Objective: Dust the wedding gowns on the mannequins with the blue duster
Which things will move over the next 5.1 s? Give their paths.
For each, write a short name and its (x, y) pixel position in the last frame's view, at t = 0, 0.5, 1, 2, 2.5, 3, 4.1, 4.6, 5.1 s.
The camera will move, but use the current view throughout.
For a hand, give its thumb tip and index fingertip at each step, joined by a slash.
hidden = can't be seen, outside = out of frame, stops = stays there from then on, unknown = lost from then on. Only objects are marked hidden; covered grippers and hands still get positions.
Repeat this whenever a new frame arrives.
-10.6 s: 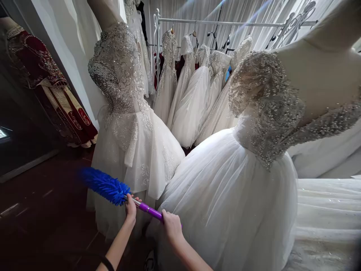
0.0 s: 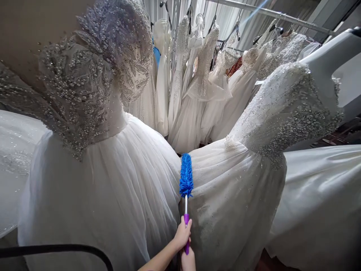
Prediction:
blue duster with purple handle: (186, 196) (161, 166) (181, 205) (205, 224) (232, 191) (204, 201) (206, 230) (216, 227) outside
left hand: (192, 217)/(190, 221) (168, 180)/(169, 183) (189, 219)/(189, 228) (217, 233)/(219, 246) (246, 212)/(247, 218) (211, 209)/(213, 219) (213, 242)/(221, 258) (232, 251)/(233, 258) outside
right hand: (175, 224)/(174, 224) (164, 201)/(164, 207) (187, 246)/(183, 255) (226, 262)/outside (255, 246)/(247, 243) (219, 237)/(215, 240) unknown

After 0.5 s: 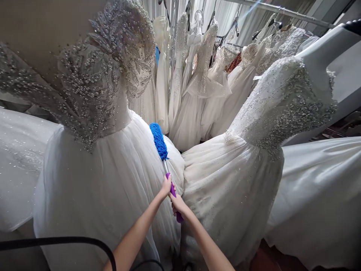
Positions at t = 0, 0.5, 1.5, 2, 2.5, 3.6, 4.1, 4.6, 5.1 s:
blue duster with purple handle: (164, 160) (183, 196) (207, 213) (231, 182) (206, 193) (207, 219) (217, 215) (228, 256) (261, 259)
left hand: (171, 173)/(172, 176) (191, 209)/(192, 217) (218, 221)/(220, 233) (245, 200)/(245, 206) (212, 199)/(214, 209) (214, 229)/(222, 243) (232, 235)/(233, 242) outside outside
right hand: (168, 191)/(167, 197) (190, 231)/(187, 240) (226, 246)/(227, 258) (253, 230)/(245, 228) (220, 224)/(216, 227) unknown

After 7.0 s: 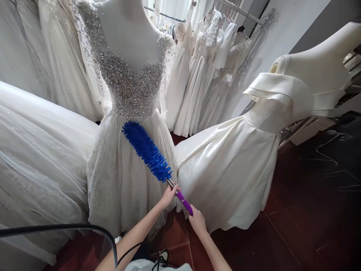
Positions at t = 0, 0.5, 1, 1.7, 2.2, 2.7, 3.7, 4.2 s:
blue duster with purple handle: (165, 175) (171, 216) (186, 187) (160, 174) (162, 141) (165, 181) (169, 186) (180, 207)
left hand: (178, 184)/(175, 183) (185, 226)/(186, 230) (184, 201)/(185, 203) (161, 184)/(158, 189) (162, 152)/(163, 159) (168, 190)/(168, 198) (171, 199)/(171, 203) (186, 226)/(184, 234)

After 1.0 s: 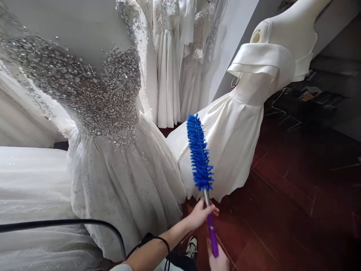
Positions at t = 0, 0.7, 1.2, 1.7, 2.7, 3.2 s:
blue duster with purple handle: (205, 187) (170, 182) (161, 148) (178, 186) (183, 189) (200, 203)
left hand: (216, 207)/(213, 206) (177, 192)/(174, 197) (167, 161)/(170, 167) (185, 194)/(187, 201) (189, 199)/(191, 204) (211, 217)/(213, 225)
right hand: (206, 240)/(207, 242) (170, 209)/(164, 214) (168, 180)/(167, 178) (184, 215)/(181, 218) (192, 209)/(187, 223) (219, 236)/(214, 246)

